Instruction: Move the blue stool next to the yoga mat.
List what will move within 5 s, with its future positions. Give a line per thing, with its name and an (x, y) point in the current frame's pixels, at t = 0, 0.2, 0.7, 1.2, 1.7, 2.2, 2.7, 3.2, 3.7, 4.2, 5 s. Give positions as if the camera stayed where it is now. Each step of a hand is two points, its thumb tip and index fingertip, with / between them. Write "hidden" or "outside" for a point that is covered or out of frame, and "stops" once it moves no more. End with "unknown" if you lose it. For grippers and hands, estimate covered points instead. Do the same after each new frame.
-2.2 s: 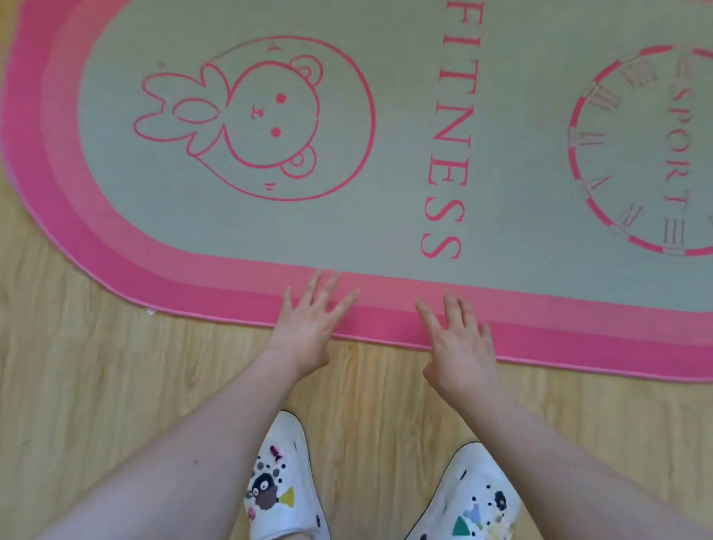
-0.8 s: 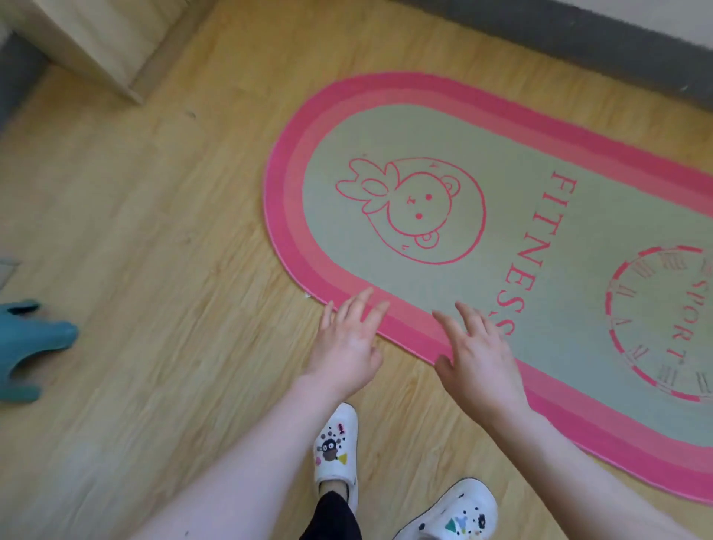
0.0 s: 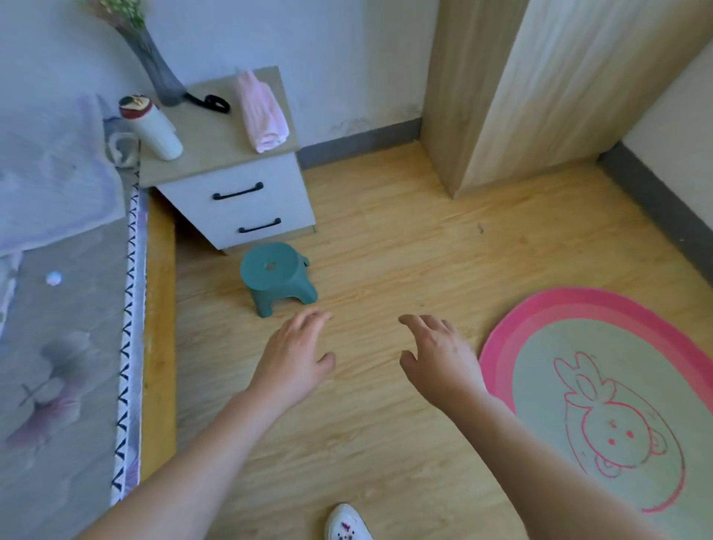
small teal plastic stool: (274, 273) (274, 273) (274, 273) (274, 273) (280, 276) (277, 273) (280, 269) (300, 323) (337, 418) (389, 465) (395, 458)
left hand: (337, 349)/(333, 307) (277, 322)/(268, 286) (244, 240)/(232, 235) (252, 251)/(239, 252) (260, 265)/(250, 273) (253, 258)/(244, 270) (252, 258)/(242, 273) (270, 315)/(256, 323) (313, 414)/(295, 414) (373, 470)/(350, 461) (377, 458)/(349, 435)
right hand: (407, 345)/(401, 308) (345, 307)/(338, 276) (294, 238)/(299, 227) (285, 252)/(291, 245) (282, 261)/(301, 244) (282, 265)/(292, 259) (287, 257)/(297, 247) (311, 325)/(324, 307) (355, 426)/(364, 398) (410, 472)/(415, 445) (419, 454)/(435, 426)

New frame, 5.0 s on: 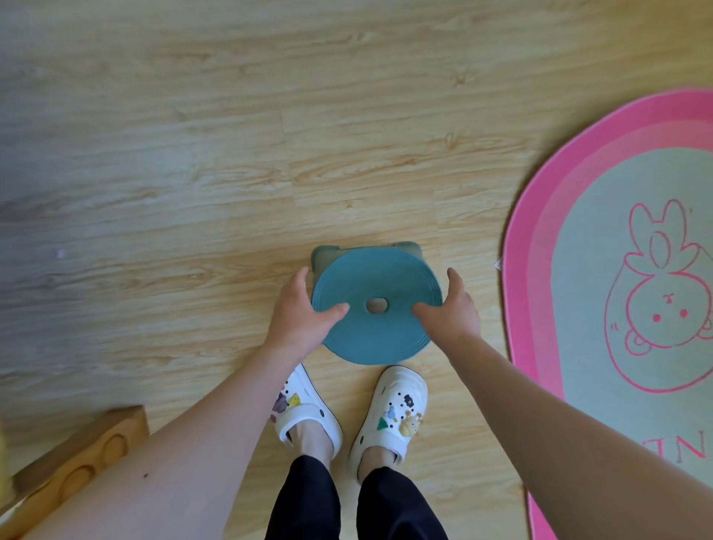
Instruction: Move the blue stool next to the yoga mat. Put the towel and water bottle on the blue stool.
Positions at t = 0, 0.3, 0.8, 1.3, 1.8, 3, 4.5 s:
left hand: (347, 302)/(304, 263) (324, 274)/(286, 198) unknown
right hand: (417, 305)/(450, 268) (451, 254)/(473, 188) unknown

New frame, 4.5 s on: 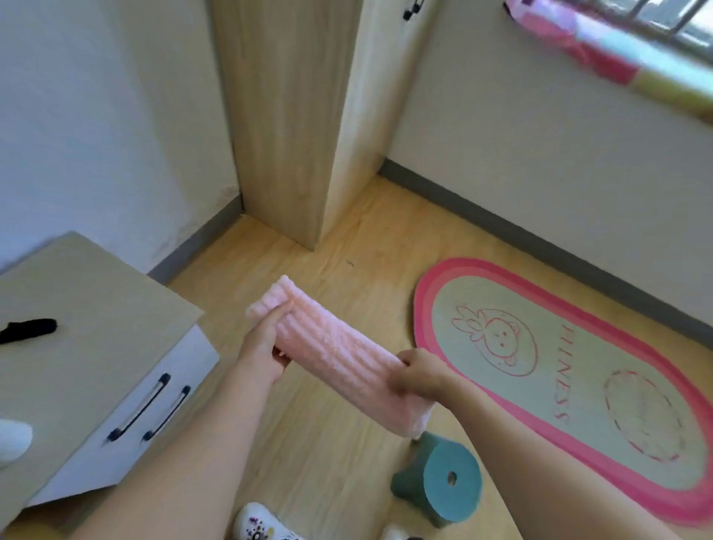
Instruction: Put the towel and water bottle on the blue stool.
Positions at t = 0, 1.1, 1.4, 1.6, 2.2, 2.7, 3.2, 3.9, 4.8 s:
folded pink towel: (343, 359) (481, 454) (462, 460) stops
white water bottle with red lid: (11, 441) (11, 441) (11, 441) (11, 441) (11, 441) (11, 441) (11, 441) outside (165, 411)
left hand: (297, 301)/(291, 313) (446, 424)/(443, 422) (428, 434)/(424, 434) (430, 437)/(422, 431) (464, 429)/(462, 410) (357, 405)/(350, 381) (85, 456)/(45, 435) outside (191, 418)/(137, 393)
right hand: (396, 380)/(393, 384) (522, 478)/(517, 471) (501, 483)/(497, 475) (496, 481)/(500, 469) (496, 440)/(489, 429) (402, 406)/(392, 398) (167, 411)/(152, 409) (44, 398)/(14, 388) (201, 395)/(186, 370)

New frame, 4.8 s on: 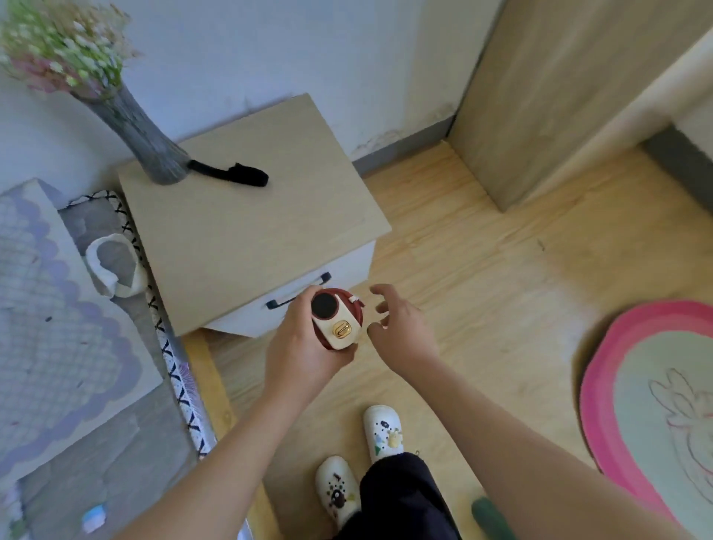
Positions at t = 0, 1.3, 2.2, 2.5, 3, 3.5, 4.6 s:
white water bottle with red lid: (335, 320) outside outside outside outside outside hidden
left hand: (361, 345)/(324, 288) outside outside outside outside outside outside
right hand: (377, 326)/(371, 288) outside outside outside outside outside outside

